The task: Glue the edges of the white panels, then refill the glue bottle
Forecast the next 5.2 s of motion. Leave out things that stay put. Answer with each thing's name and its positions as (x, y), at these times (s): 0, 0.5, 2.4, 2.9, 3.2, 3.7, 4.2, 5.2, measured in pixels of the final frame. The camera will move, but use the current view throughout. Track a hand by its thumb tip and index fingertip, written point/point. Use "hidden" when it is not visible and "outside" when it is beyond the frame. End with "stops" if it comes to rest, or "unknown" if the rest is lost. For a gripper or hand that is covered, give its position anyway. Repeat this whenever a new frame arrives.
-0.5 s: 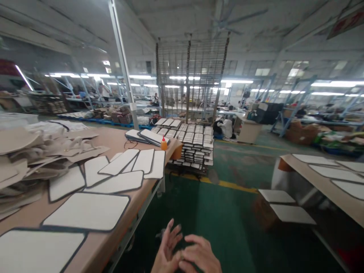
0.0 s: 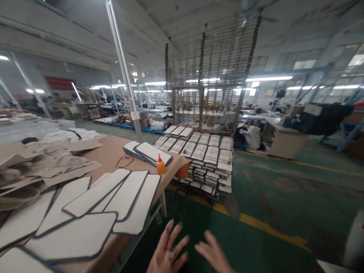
white cloth rag: outside outside outside outside outside outside (148, 216) (164, 204)
left hand: (160, 250)/(166, 222) (170, 169)/(166, 168) unknown

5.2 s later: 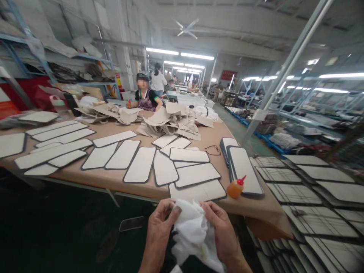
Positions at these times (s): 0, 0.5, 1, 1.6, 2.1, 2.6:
white cloth rag: (192, 234) (191, 241) (202, 260) (197, 263) (197, 260) (184, 254)
left hand: (181, 206)/(177, 208) (185, 208)/(181, 213) (197, 235)/(195, 205) (197, 236)/(200, 206) (187, 227)/(199, 198) (196, 217)/(192, 190)
right hand: (203, 204)/(198, 210) (189, 219)/(188, 211) (193, 238)/(197, 250) (196, 237)/(197, 257) (201, 230)/(200, 249) (181, 241)/(181, 233)

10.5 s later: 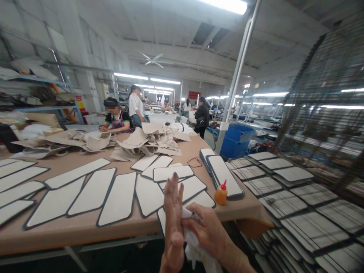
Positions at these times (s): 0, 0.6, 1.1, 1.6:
white cloth rag: (195, 243) (192, 217) (205, 260) (193, 237)
left hand: (168, 241)/(168, 182) (192, 235)/(182, 186) (149, 210)/(161, 176) (141, 209)/(162, 174)
right hand: (185, 221)/(185, 223) (194, 226)/(191, 215) (195, 226)/(200, 237) (184, 222)/(183, 225)

